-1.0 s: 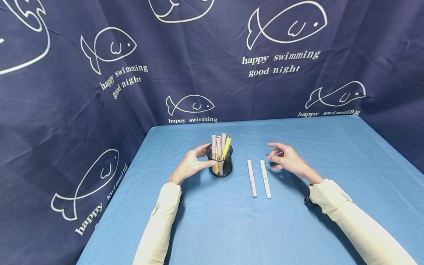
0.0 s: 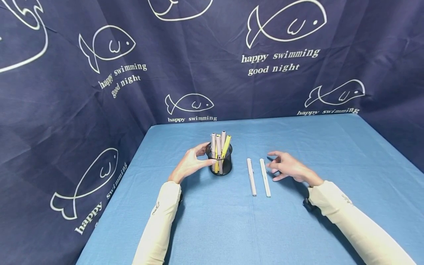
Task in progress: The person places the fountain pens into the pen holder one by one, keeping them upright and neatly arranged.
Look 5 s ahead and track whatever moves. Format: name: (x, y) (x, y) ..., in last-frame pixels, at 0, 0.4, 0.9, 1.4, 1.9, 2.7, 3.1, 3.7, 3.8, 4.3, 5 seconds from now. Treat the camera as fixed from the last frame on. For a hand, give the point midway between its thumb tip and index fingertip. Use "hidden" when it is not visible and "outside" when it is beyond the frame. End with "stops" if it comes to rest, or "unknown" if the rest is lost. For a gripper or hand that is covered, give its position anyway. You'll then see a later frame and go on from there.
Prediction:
pale green fountain pen: (265, 177) (265, 177) (265, 177) (265, 178) (266, 177) (267, 177) (266, 177) (265, 170) (264, 169) (261, 158) (250, 147)
right hand: (271, 161) (268, 162) (266, 164) (265, 166) (266, 166) (266, 165) (267, 164) (267, 156) (267, 155) (266, 144) (256, 133)

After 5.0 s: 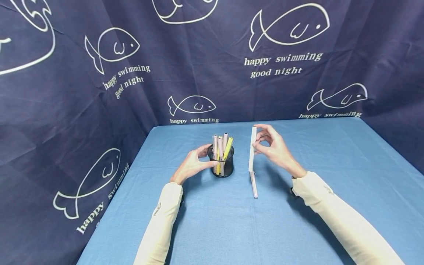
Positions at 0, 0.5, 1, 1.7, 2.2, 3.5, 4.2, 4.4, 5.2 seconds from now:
pale green fountain pen: (252, 149) (243, 142) (236, 138) (228, 144) (221, 162) stops
right hand: (258, 135) (250, 129) (243, 124) (237, 128) (243, 130) (270, 141) (266, 155) (265, 158) (256, 164)

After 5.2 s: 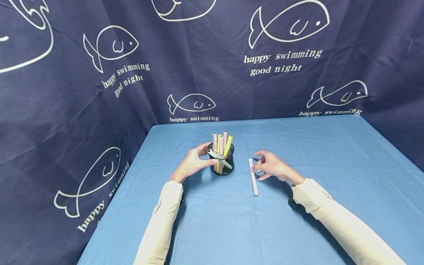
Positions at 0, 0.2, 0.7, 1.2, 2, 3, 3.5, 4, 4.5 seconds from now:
pale pink fountain pen: (253, 177) (253, 177) (253, 177) (254, 178) (255, 172) (249, 149) (242, 142) (237, 135) hidden
right hand: (256, 162) (255, 163) (255, 165) (254, 166) (257, 158) (252, 136) (246, 129) (243, 122) unknown

